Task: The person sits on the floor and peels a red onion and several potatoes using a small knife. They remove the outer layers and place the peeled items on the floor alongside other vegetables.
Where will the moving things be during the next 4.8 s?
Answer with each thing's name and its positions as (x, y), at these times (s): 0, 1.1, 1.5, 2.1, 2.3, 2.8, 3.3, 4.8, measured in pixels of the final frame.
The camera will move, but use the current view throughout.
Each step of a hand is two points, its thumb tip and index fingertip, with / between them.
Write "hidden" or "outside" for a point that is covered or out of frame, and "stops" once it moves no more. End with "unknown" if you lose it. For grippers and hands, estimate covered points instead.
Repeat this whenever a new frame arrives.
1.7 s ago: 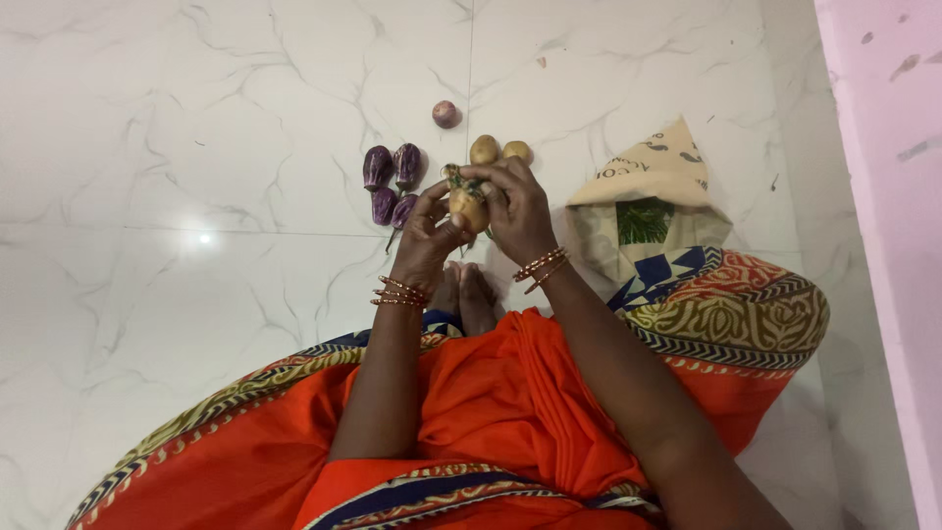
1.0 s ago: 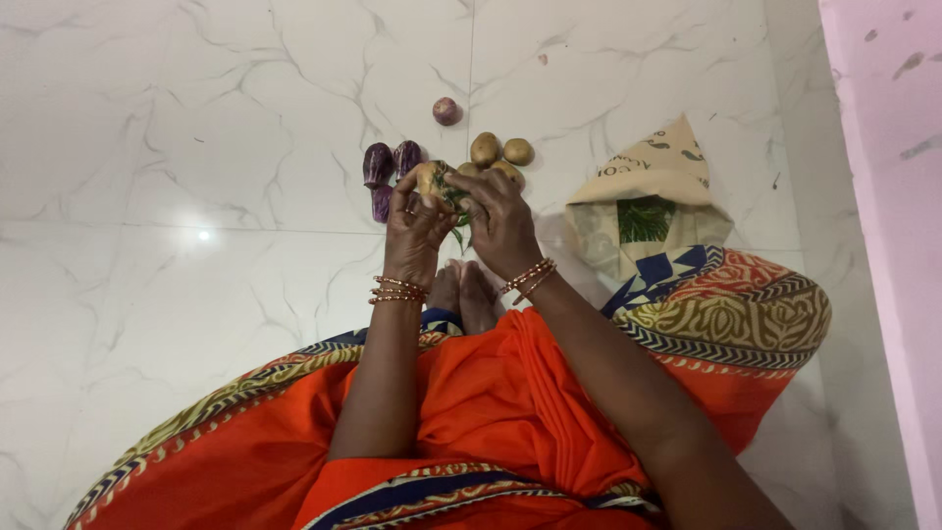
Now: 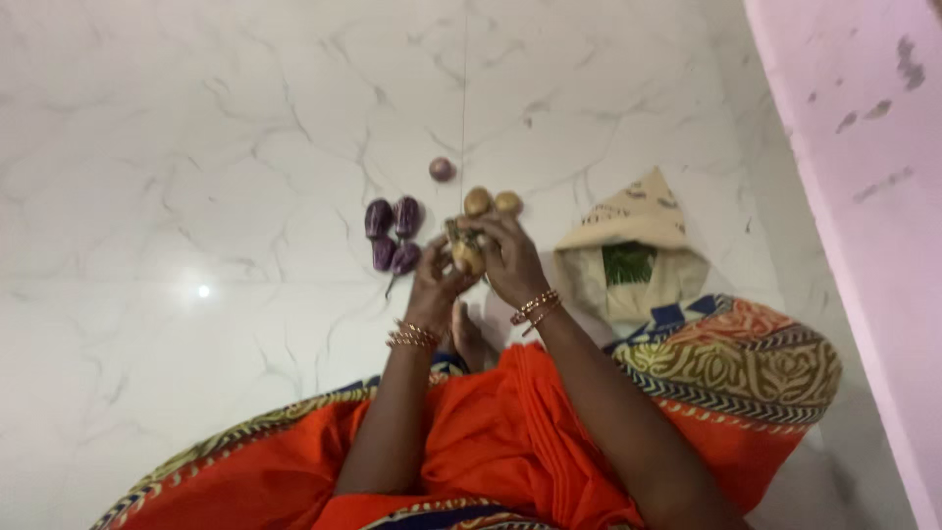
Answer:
oval brown potato: (467, 255) (494, 259) (495, 254) (500, 256) (496, 253) (500, 256) (513, 274) (489, 253)
small metal peeling knife: (467, 234) (516, 257) stops
left hand: (470, 265)/(455, 235) (503, 266)/(489, 249) (501, 264)/(486, 248) (509, 263)/(492, 247) (506, 262)/(488, 246) (507, 264)/(491, 249) (516, 277)/(505, 256) (493, 256)/(477, 242)
right hand: (484, 240)/(461, 224) (518, 260)/(509, 250) (513, 261)/(501, 249) (525, 258)/(510, 245) (518, 262)/(505, 250) (520, 257)/(510, 248) (533, 259)/(511, 250) (517, 262)/(505, 248)

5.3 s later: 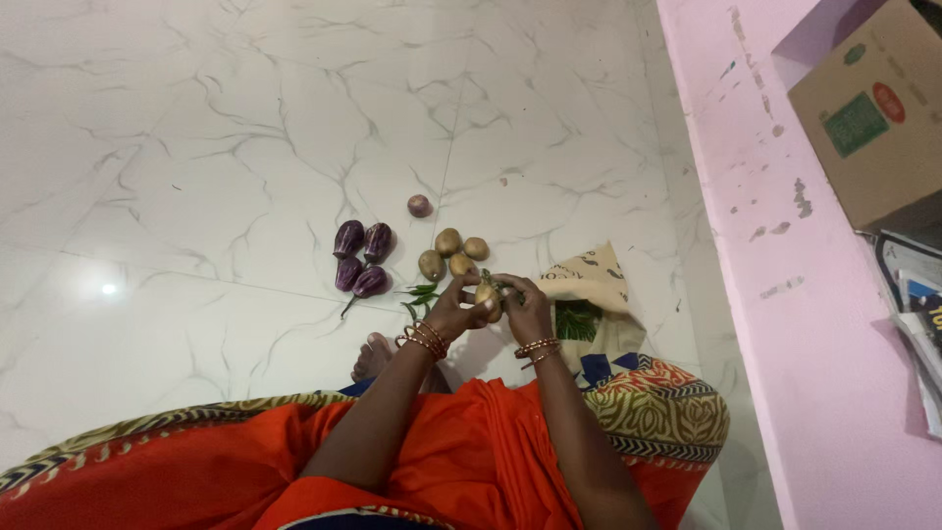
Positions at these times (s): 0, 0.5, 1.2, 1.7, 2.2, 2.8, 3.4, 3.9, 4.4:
oval brown potato: (487, 302) (485, 291) (480, 299) (487, 301) (464, 287) (473, 304) (468, 288) (458, 286) (475, 308)
small metal peeling knife: (502, 289) (504, 289) (498, 295) (493, 281) (485, 293) (483, 289) (487, 289) (478, 295) (483, 286)
left hand: (490, 302)/(480, 281) (486, 293)/(473, 273) (486, 309)/(476, 283) (487, 304)/(481, 282) (465, 289)/(454, 271) (476, 308)/(471, 287) (465, 292)/(456, 272) (464, 298)/(455, 277) (473, 308)/(474, 287)
right hand: (510, 290)/(495, 278) (507, 290)/(494, 276) (499, 294)/(490, 283) (507, 289)/(493, 279) (490, 297)/(483, 277) (494, 293)/(484, 284) (494, 294)/(485, 278) (482, 299)/(476, 286) (495, 289)/(486, 279)

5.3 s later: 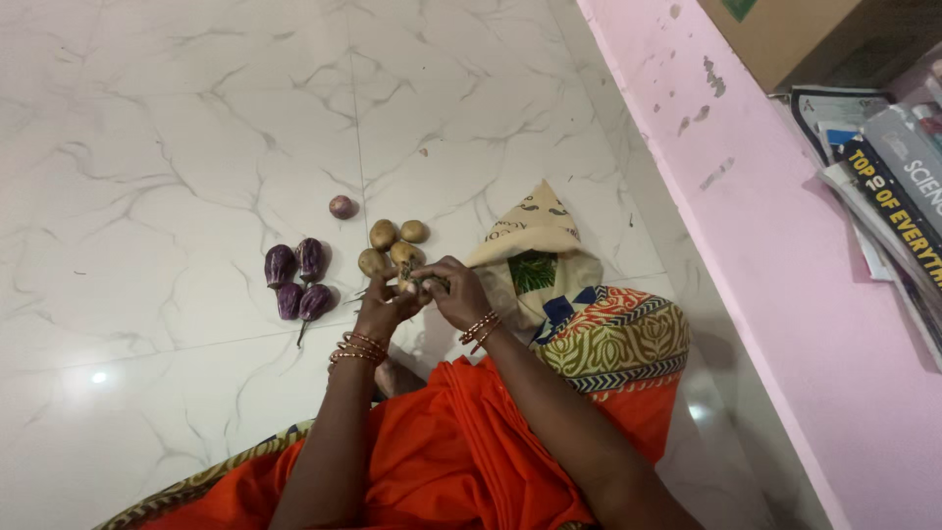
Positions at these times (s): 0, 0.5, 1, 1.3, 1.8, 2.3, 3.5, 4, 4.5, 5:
oval brown potato: (406, 286) (430, 291) (402, 275) (402, 279) (425, 293) (403, 271) (419, 279) (397, 275) (427, 291) (408, 273)
left hand: (412, 291)/(398, 271) (425, 294)/(421, 273) (402, 278)/(391, 265) (409, 282)/(396, 271) (424, 293)/(417, 273) (399, 272)/(388, 263) (414, 283)/(404, 264) (406, 278)/(391, 268) (424, 295)/(416, 272) (403, 276)/(392, 260)
right hand: (428, 285)/(415, 274) (442, 266)/(427, 261) (426, 282)/(418, 267) (422, 285)/(413, 272) (439, 271)/(427, 264) (428, 280)/(420, 265) (440, 268)/(425, 257) (422, 284)/(413, 271) (441, 268)/(426, 265) (433, 275)/(422, 258)

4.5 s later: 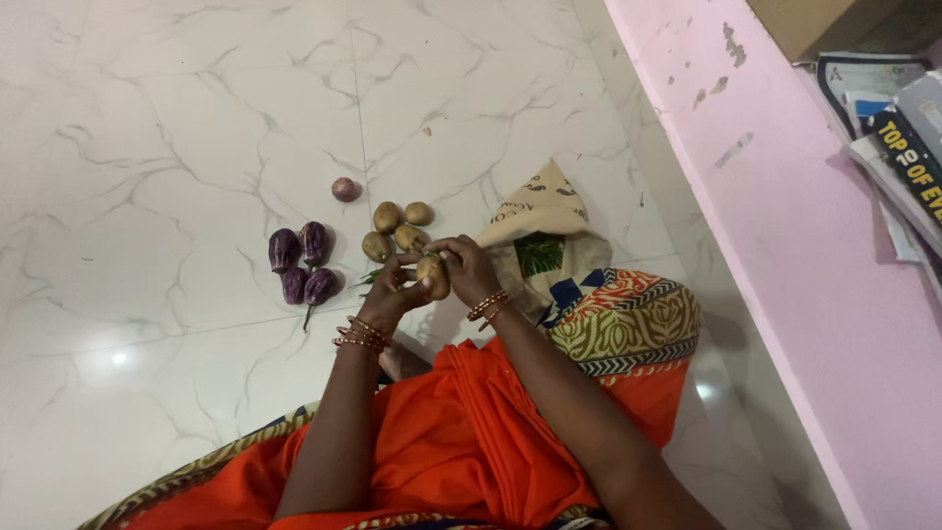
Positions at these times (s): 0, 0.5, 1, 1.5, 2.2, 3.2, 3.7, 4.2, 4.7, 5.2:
oval brown potato: (433, 277) (413, 259) (418, 273) (428, 273) (425, 265) (401, 255) (435, 283) (425, 266) (399, 253) (431, 278)
left hand: (429, 280)/(422, 258) (408, 262)/(397, 246) (420, 274)/(408, 256) (426, 275)/(416, 257) (420, 269)/(409, 248) (409, 264)/(393, 247) (435, 284)/(429, 263) (418, 270)/(412, 250) (403, 262)/(388, 248) (426, 281)/(417, 259)
right hand: (447, 253)/(432, 250) (438, 260)/(427, 243) (433, 261)/(420, 251) (434, 253)/(419, 248) (440, 250)/(429, 241) (427, 269)/(418, 257) (442, 254)/(427, 251) (442, 248)/(430, 241) (426, 268)/(421, 256) (442, 253)/(428, 248)

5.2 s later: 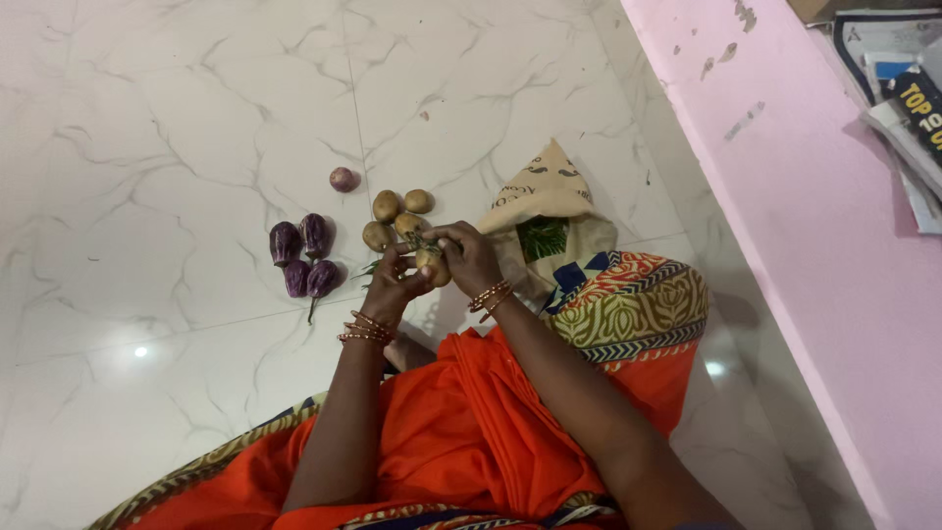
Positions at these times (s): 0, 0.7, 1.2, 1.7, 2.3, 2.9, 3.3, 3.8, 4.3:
oval brown potato: (433, 266) (404, 243) (426, 265) (410, 248) (426, 264) (412, 246) (409, 251) (432, 262) (413, 242)
left hand: (428, 270)/(419, 248) (402, 248)/(387, 233) (425, 265)/(414, 246) (408, 253)/(395, 234) (423, 265)/(412, 244) (410, 250)/(395, 232) (414, 256)/(400, 237) (429, 265)/(420, 242) (409, 247)/(396, 227)

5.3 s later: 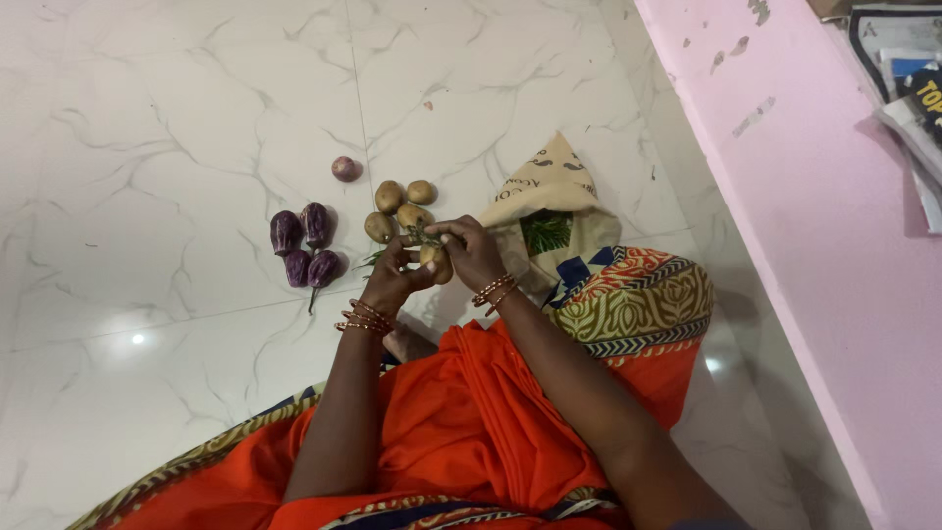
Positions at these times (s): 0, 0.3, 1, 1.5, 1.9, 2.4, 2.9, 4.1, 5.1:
oval brown potato: (436, 262) (433, 251) (411, 239) (434, 257) (433, 246) (407, 234) (429, 255) (407, 232) (435, 257)
left hand: (434, 261)/(425, 240) (428, 257)/(419, 231) (416, 245)/(398, 228) (433, 259)/(423, 239) (427, 252)/(419, 225) (410, 238)/(394, 221) (429, 256)/(416, 235) (405, 237)/(390, 221) (433, 261)/(424, 238)

